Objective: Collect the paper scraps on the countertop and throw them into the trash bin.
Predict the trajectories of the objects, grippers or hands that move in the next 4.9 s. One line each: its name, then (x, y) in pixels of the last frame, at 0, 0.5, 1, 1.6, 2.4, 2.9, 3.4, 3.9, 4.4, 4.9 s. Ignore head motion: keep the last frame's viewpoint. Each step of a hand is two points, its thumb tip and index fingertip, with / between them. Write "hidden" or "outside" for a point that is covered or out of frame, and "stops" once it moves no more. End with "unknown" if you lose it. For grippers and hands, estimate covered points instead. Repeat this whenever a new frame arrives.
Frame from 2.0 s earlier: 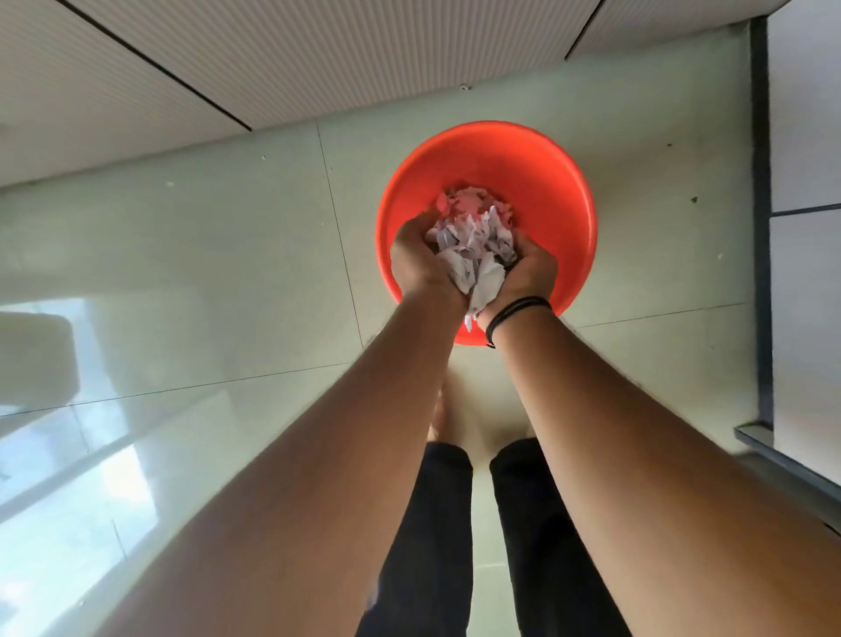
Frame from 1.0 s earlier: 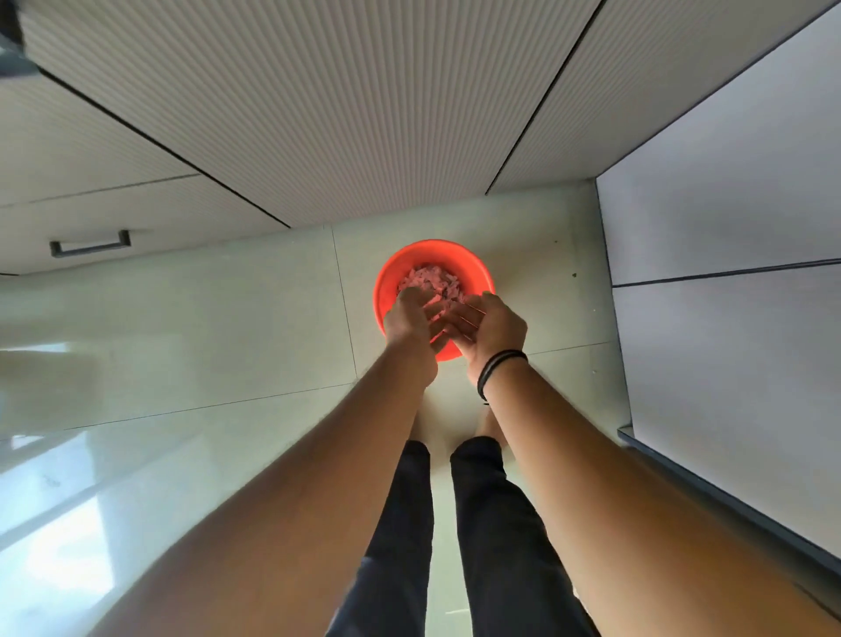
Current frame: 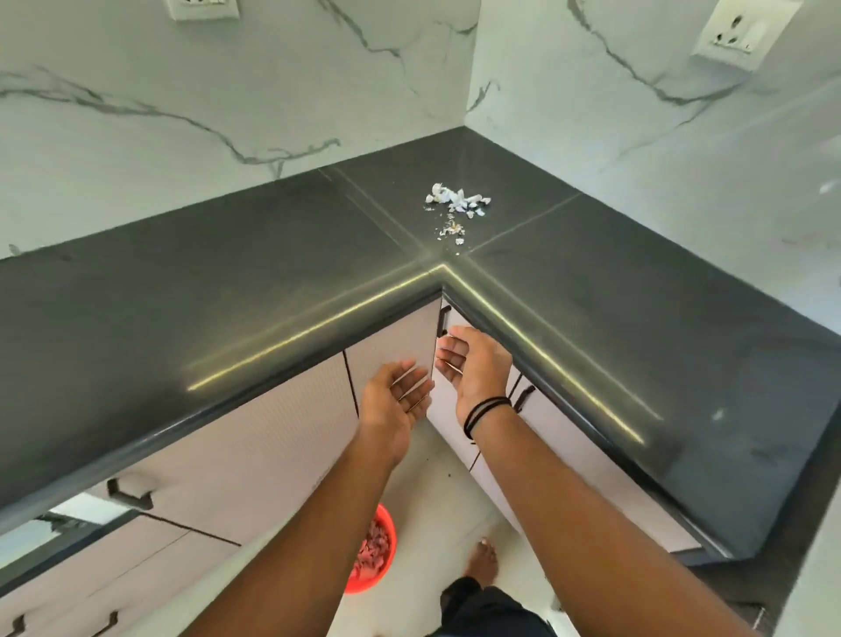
bunch of torn white paper scraps: (456, 201) (456, 201) (456, 201) (456, 201) (452, 206) (454, 217) (444, 215) (439, 220) (482, 197) (491, 189)
left hand: (402, 369)/(419, 366) (467, 286)/(475, 282) (459, 281)/(459, 270) (431, 236)/(425, 205) (444, 183)/(446, 188) (426, 194)/(427, 198) (449, 202)/(442, 198) (431, 195)/(425, 192) (435, 194)/(432, 195) (460, 185)/(462, 193)
right hand: (453, 333)/(447, 334) (513, 261)/(512, 259) (483, 263)/(478, 265) (447, 216)/(441, 212) (437, 206)/(459, 185) (450, 224)/(485, 199) (431, 217)/(448, 191) (444, 226)/(441, 214) (468, 194)/(467, 194) (480, 177)/(479, 179)

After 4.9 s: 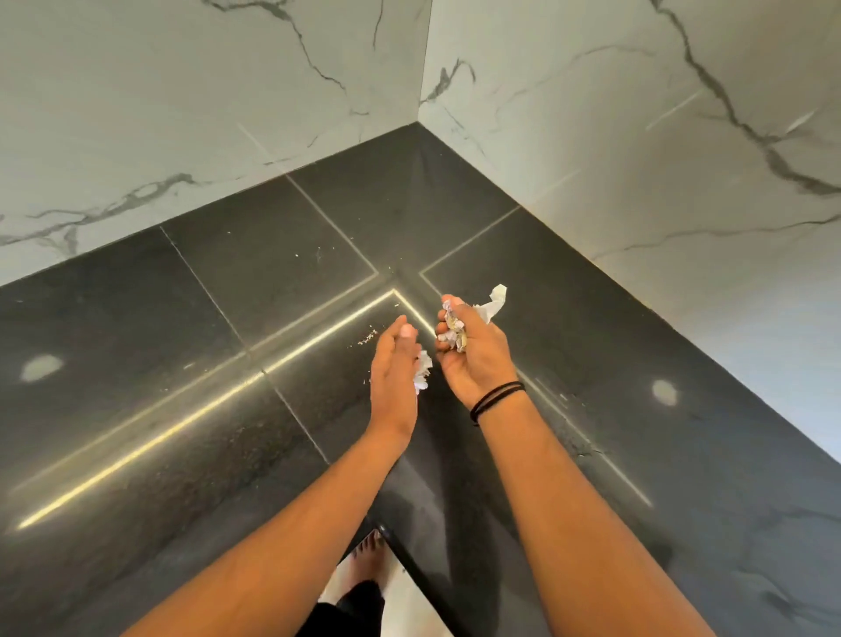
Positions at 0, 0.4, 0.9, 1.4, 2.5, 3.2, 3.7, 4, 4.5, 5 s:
bunch of torn white paper scraps: (467, 319) (455, 308) (462, 325) (532, 529) outside outside outside hidden hidden hidden
bunch of tiny paper bits: (402, 369) (402, 369) (402, 369) (402, 369) (402, 369) (402, 369) (402, 369) (402, 369) (402, 369) (376, 345)
left hand: (410, 327)/(414, 320) (398, 277)/(448, 278) (434, 286)/(471, 273) (486, 510)/(549, 484) outside outside outside outside (395, 490)/(349, 446) (364, 363)/(345, 323)
right hand: (446, 304)/(445, 304) (429, 293)/(433, 286) (521, 292)/(476, 289) (630, 517)/(575, 508) outside outside outside outside (452, 481)/(506, 433) (374, 360)/(402, 319)

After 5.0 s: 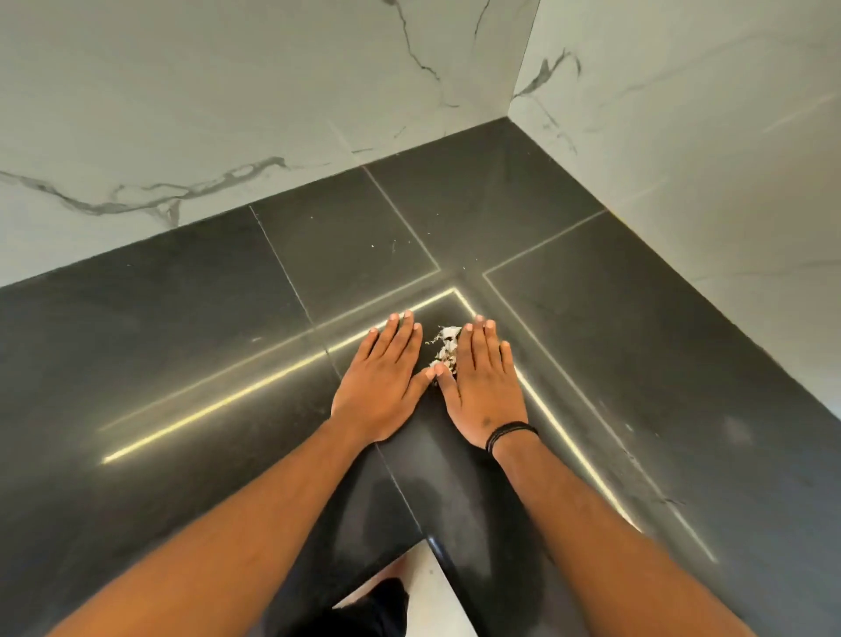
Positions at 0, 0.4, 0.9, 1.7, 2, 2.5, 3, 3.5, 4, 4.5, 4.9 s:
bunch of tiny paper bits: (445, 349) (441, 358) (438, 370) (445, 406) (419, 385) (418, 385) (418, 384) (418, 383) (392, 396) (389, 435) (414, 624)
left hand: (431, 366)/(415, 322) (414, 340)/(399, 301) (402, 333)/(402, 304) (384, 368)/(400, 351) (383, 362)/(390, 342) (392, 354)/(400, 335) (399, 339)/(446, 327) (411, 343)/(433, 337) (380, 363)/(405, 351) (378, 401)/(404, 391) (413, 570)/(442, 585)
right hand: (442, 365)/(473, 325) (451, 280)/(472, 250) (452, 360)/(452, 320) (427, 437)/(464, 378) (407, 386)/(432, 372) (448, 342)/(460, 353) (454, 329)/(433, 352) (442, 351)/(427, 356) (465, 378)/(509, 348) (446, 361)/(460, 324) (439, 444)/(426, 411)

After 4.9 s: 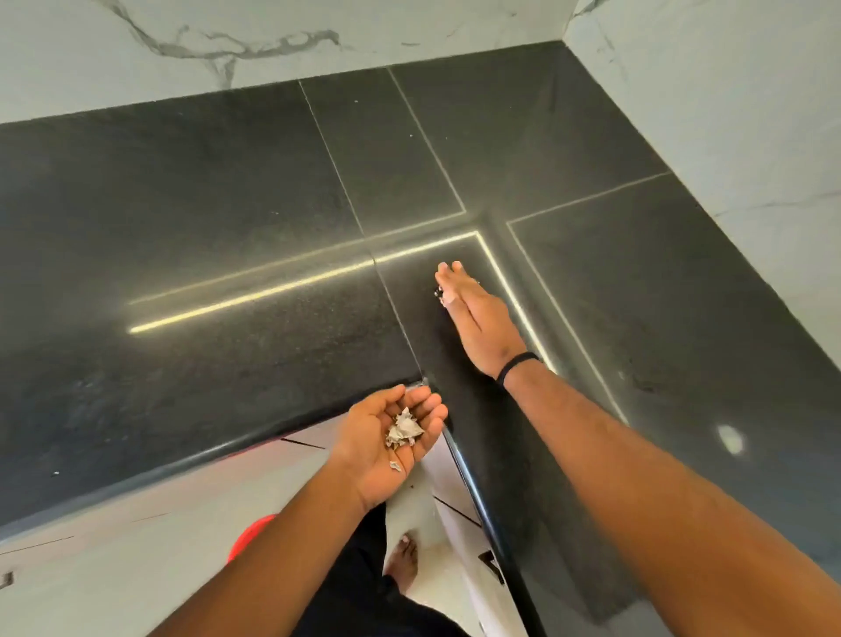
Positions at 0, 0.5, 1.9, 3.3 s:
bunch of tiny paper bits: (403, 429) (397, 420) (389, 462) outside
left hand: (409, 392)/(433, 400) (393, 388)/(420, 391) (384, 431)/(403, 434) outside
right hand: (449, 294)/(441, 272) (409, 343)/(398, 318) (414, 445)/(394, 428) outside

